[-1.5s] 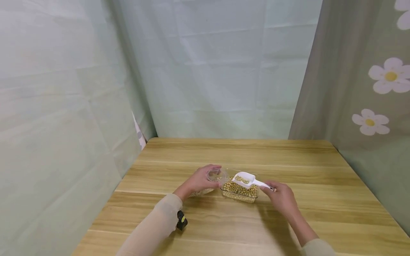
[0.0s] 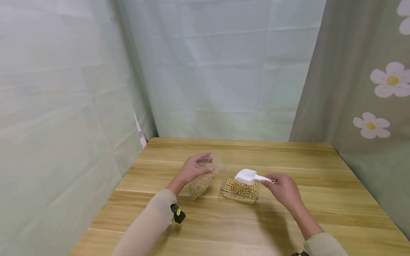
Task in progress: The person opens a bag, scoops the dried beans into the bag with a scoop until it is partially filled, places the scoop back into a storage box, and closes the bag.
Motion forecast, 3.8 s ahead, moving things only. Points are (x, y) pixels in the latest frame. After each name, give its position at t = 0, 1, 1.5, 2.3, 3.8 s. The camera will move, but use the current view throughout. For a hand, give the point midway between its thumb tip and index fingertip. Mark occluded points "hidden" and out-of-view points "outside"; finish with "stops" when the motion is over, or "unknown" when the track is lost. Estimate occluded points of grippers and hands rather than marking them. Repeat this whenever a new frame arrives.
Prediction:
white plastic scoop: (250, 177) (256, 187) (248, 189) (244, 186) (240, 174)
left hand: (205, 162) (214, 172) (216, 176) stops
right hand: (256, 180) (260, 186) (251, 190) (249, 189) (246, 177)

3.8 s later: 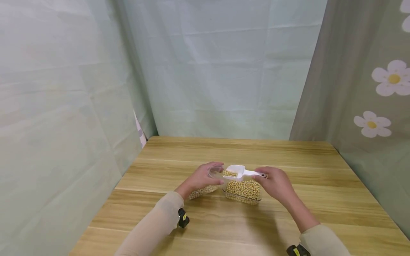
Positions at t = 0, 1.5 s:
white plastic scoop: (240, 173) (252, 188)
right hand: (246, 176) (255, 190)

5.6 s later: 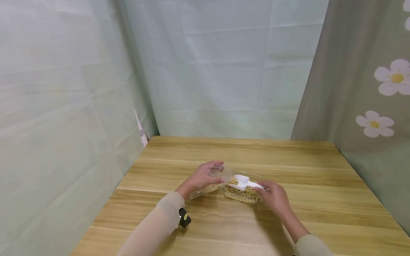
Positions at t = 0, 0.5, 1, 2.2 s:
white plastic scoop: (245, 183) (252, 179) (245, 170) (253, 181)
right hand: (249, 186) (259, 184) (253, 173) (258, 185)

